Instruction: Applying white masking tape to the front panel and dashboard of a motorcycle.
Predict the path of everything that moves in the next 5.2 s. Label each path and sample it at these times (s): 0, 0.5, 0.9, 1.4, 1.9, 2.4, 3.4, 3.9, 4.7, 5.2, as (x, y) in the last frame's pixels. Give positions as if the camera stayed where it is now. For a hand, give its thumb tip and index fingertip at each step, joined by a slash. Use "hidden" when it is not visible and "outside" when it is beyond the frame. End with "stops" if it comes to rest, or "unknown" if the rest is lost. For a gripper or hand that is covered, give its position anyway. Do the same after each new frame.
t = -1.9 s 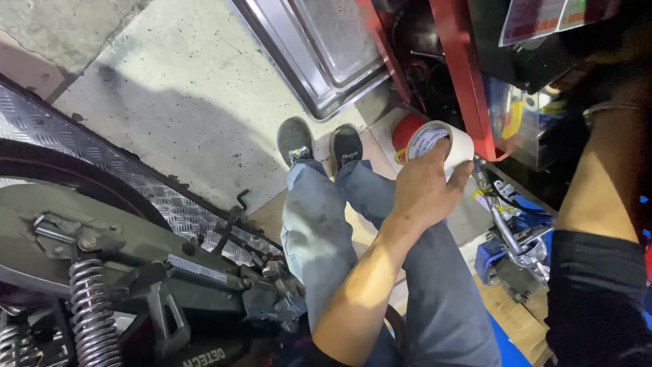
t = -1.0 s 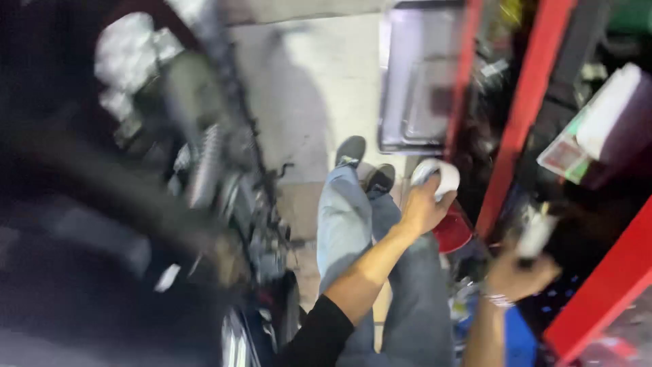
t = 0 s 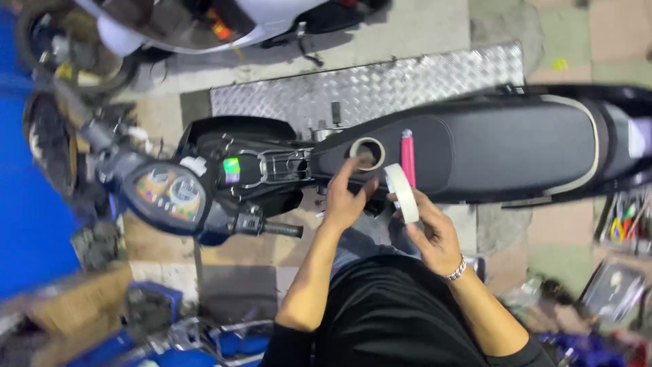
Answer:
narrow white masking tape roll: (401, 194) (343, 242) (260, 249) (218, 245) (221, 233) (224, 228) (239, 224) (257, 210) (247, 231) (255, 221)
left hand: (381, 180)/(373, 158) (322, 231)/(325, 222) (249, 237)/(238, 231) (210, 231)/(198, 226) (199, 252)/(194, 222) (214, 252)/(199, 249) (253, 220)/(250, 219) (275, 226)/(272, 240) (237, 221)/(243, 222) (269, 218)/(276, 221)
right hand: (406, 226)/(397, 219) (356, 264)/(356, 260) (270, 268)/(273, 269) (222, 271)/(232, 271) (231, 260)/(246, 254) (241, 265)/(245, 251) (238, 250)/(226, 232) (268, 234)/(258, 218) (257, 241)/(251, 229) (254, 237)/(243, 223)

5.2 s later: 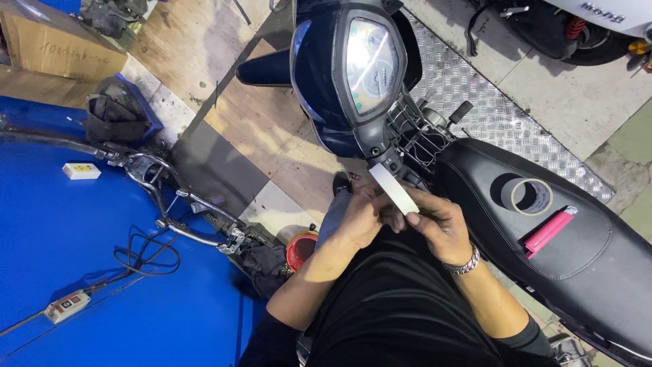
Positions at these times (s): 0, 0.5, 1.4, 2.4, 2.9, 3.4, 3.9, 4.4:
narrow white masking tape roll: (393, 191) (394, 186) (396, 181) (420, 170) (424, 171) (421, 172) (422, 171) (403, 188)
left hand: (397, 191)/(400, 199) (379, 174)/(379, 166) (394, 203)/(387, 210) (406, 198)/(403, 198) (410, 195)/(405, 194) (411, 196)/(402, 194) (411, 199)/(405, 198) (386, 190)/(383, 172)
right hand: (405, 218)/(394, 191) (409, 211)/(400, 182) (399, 220)/(395, 194) (401, 206)/(401, 186) (404, 204)/(405, 185) (404, 205)/(403, 187) (404, 205)/(403, 187) (415, 221)/(401, 212)

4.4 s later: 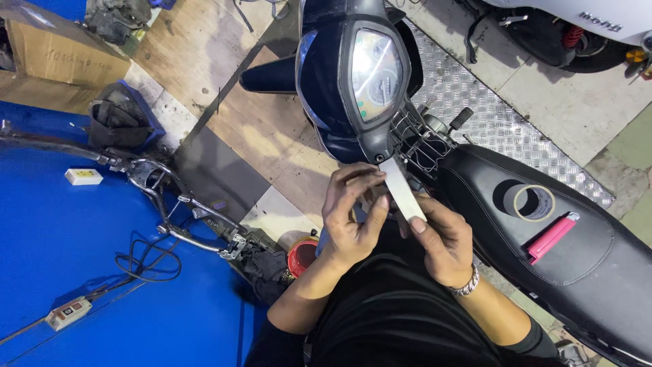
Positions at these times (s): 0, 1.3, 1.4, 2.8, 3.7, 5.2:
narrow white masking tape roll: (402, 191) (407, 206) (409, 211) (409, 214) (417, 206) (413, 209)
left hand: (385, 192)/(382, 174) (394, 228)/(396, 218) (377, 189)/(389, 188) (395, 189)/(395, 190) (405, 219)/(404, 210) (386, 218)/(385, 201)
right hand: (415, 223)/(402, 214) (413, 245)/(407, 236) (416, 255)/(407, 242) (411, 252)/(404, 240) (406, 240)/(409, 232) (403, 238)/(396, 232)

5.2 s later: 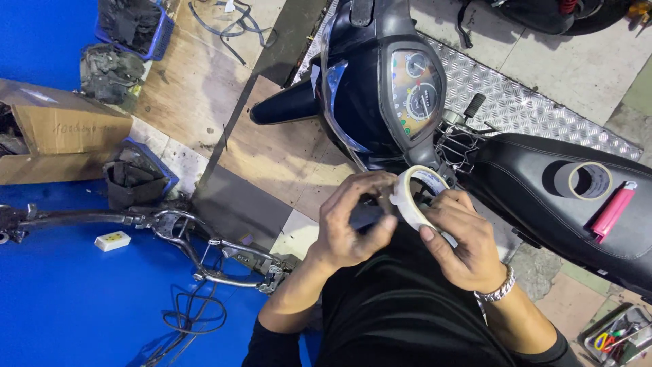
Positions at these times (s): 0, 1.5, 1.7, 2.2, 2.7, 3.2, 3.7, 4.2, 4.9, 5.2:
narrow white masking tape roll: (422, 197) (483, 199) (486, 200) (513, 203) (503, 210) (569, 184) (604, 185) hidden hidden hidden
strip of white masking tape: hidden (416, 200) (421, 202) (431, 205) (438, 206) (432, 203) (433, 199) (393, 168) (401, 129) (400, 126)
left hand: (399, 211)/(395, 195) (385, 199)/(364, 195) (389, 198)/(371, 194) (396, 201)/(374, 206) (393, 209)/(368, 219) (397, 221)/(374, 224) (412, 202)/(409, 186) (395, 147)/(401, 133) (402, 102)/(425, 71) (401, 101)/(426, 67)
right hand: (422, 228)/(415, 225) (447, 209)/(445, 190) (459, 212)/(455, 208) (476, 211)/(466, 195) (487, 199)/(480, 198) (532, 192)/(541, 182) (533, 196)/(563, 179) (386, 188)/(392, 192) (394, 155)/(415, 153) (393, 155)/(416, 151)

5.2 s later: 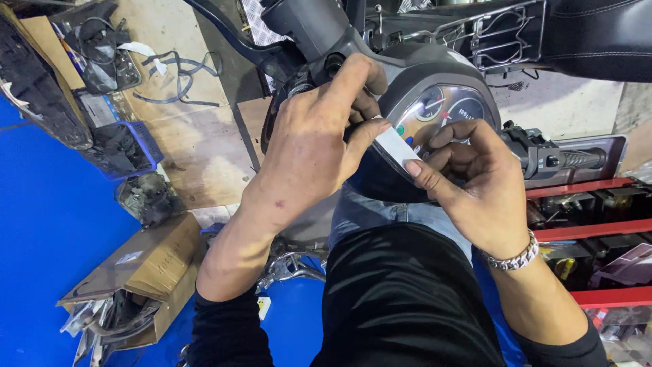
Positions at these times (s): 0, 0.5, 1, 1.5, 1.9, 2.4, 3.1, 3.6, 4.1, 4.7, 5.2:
strip of white masking tape: (398, 150) (394, 149) (391, 150) (386, 146) (388, 142) (384, 137) (383, 137) (382, 136) (384, 137) stops
left hand: (378, 129)/(378, 82) (375, 133)/(371, 83) (369, 134)/(367, 79) (366, 130)/(361, 77) (367, 124)/(367, 77) (367, 118)/(358, 73) (366, 116)/(353, 80) (365, 115)/(355, 83) (366, 113)/(358, 86) stops
right hand: (412, 171)/(437, 147) (406, 172)/(433, 149) (405, 173)/(431, 148) (403, 171)/(429, 147) (403, 164)/(428, 144) (398, 161)/(426, 141) (397, 160)/(426, 144) (398, 159)/(426, 144) (396, 161)/(427, 146) (397, 163)/(425, 147) (400, 163)/(429, 150)

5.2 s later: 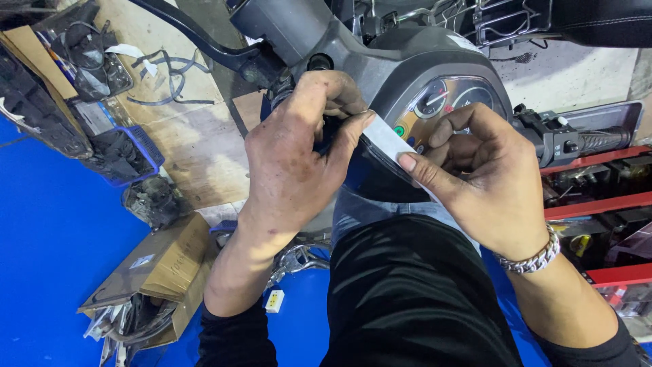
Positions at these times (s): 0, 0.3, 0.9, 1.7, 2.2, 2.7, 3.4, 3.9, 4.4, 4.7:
right hand: (407, 165)/(437, 149) (408, 166)/(439, 149) (405, 169)/(436, 153) (407, 170)/(439, 157) (403, 166)/(434, 157) (398, 167)/(428, 156) (395, 168)/(424, 153) (394, 167)/(421, 145) stops

